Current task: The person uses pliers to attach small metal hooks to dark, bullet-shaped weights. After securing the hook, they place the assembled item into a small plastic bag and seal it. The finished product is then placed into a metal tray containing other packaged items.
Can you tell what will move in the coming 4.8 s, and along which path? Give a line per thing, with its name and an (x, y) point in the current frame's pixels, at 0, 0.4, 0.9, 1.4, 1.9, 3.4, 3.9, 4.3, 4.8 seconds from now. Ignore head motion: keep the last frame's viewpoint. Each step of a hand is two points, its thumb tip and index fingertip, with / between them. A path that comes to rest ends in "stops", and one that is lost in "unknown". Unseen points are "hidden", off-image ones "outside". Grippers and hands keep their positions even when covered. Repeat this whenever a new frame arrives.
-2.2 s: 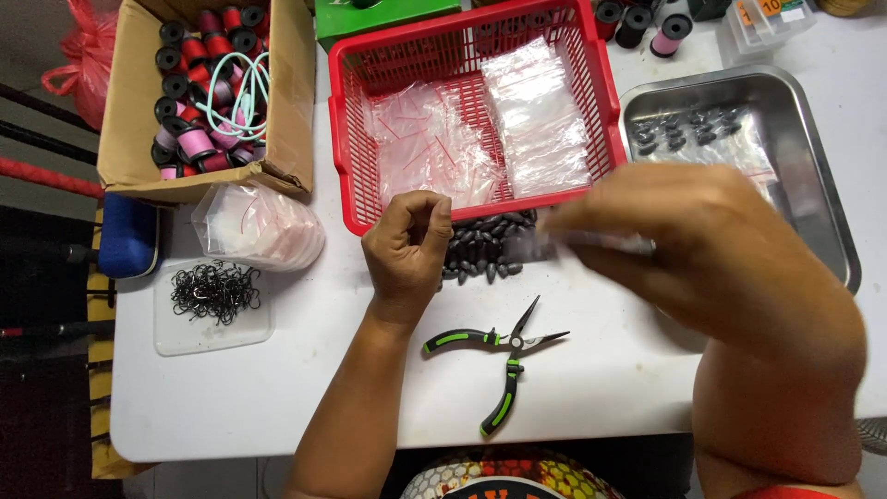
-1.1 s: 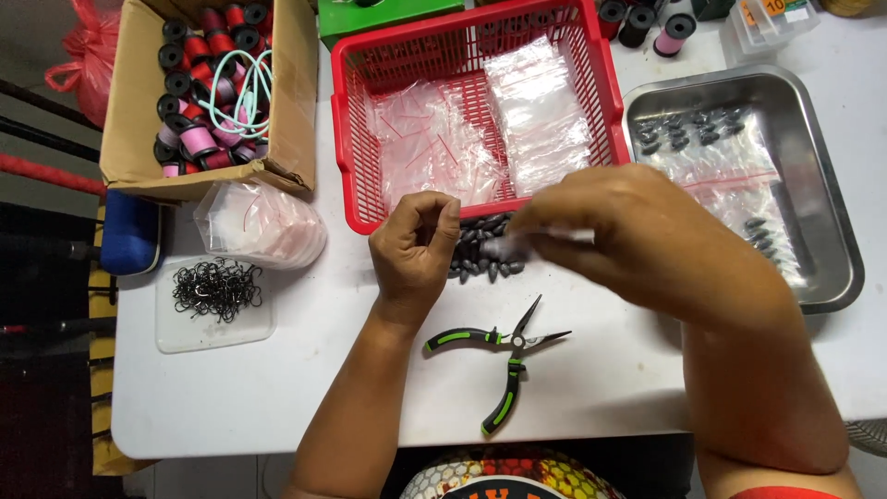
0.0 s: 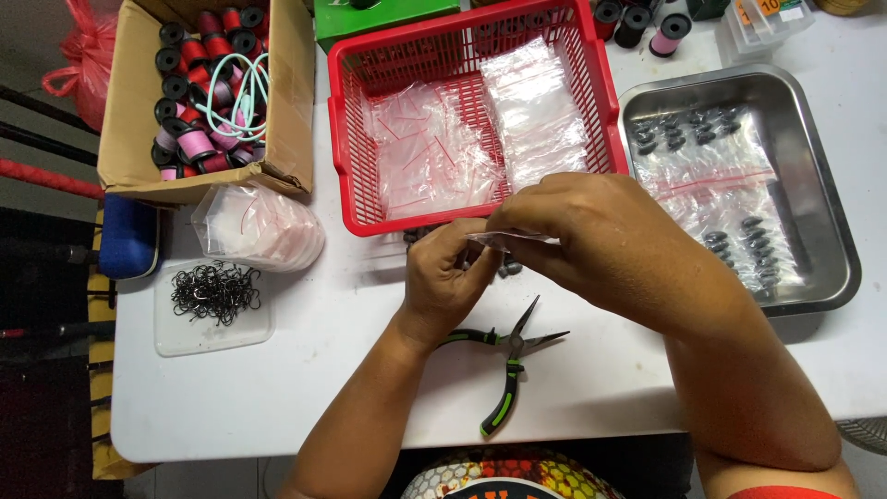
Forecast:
small clear zip bag of dark weights: (507, 241) (506, 241) (504, 243) (545, 249) (600, 203) (771, 103) (758, 119) (733, 133) (733, 133)
left hand: (501, 242)/(500, 233) (500, 243)/(496, 234) (498, 244)/(498, 234) (486, 235)/(487, 237) (526, 249)/(516, 225) (450, 406)/(433, 375) stops
right hand: (494, 251)/(493, 236) (497, 252)/(496, 238) (503, 250)/(495, 245) (530, 258)/(522, 248) (577, 216)/(575, 217) (776, 103)/(756, 98) (759, 121)/(744, 111) (721, 194)/(738, 147) (738, 160)/(738, 150)

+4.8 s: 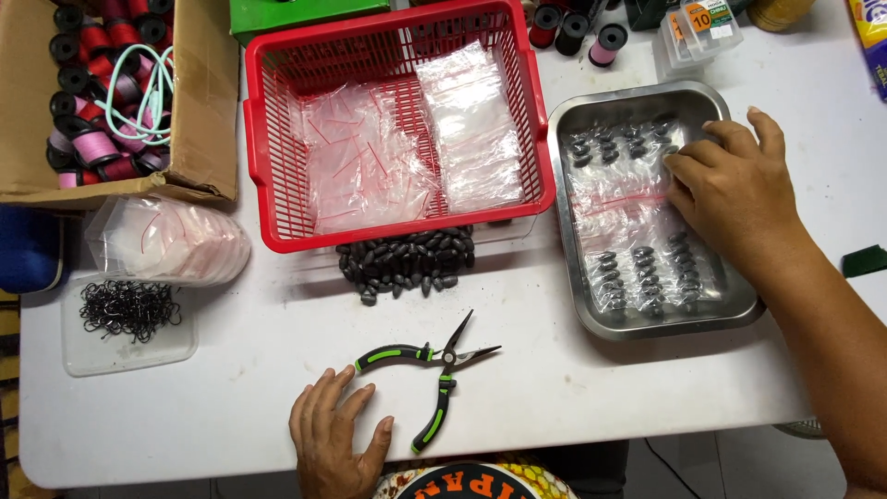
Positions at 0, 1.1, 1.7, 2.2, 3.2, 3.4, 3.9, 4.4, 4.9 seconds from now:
left hand: (387, 418)/(368, 390) (514, 424)/(502, 390) (684, 272)/(645, 189) (678, 273)/(637, 192) (673, 269)/(638, 195) stops
right hand: (672, 173)/(672, 163) (667, 176)/(668, 166) (661, 193)/(676, 181) (656, 180)/(667, 166) (664, 185)/(675, 158) (664, 182)/(676, 166) (665, 192)/(665, 155) (658, 196)/(656, 156) (662, 205)/(663, 163)

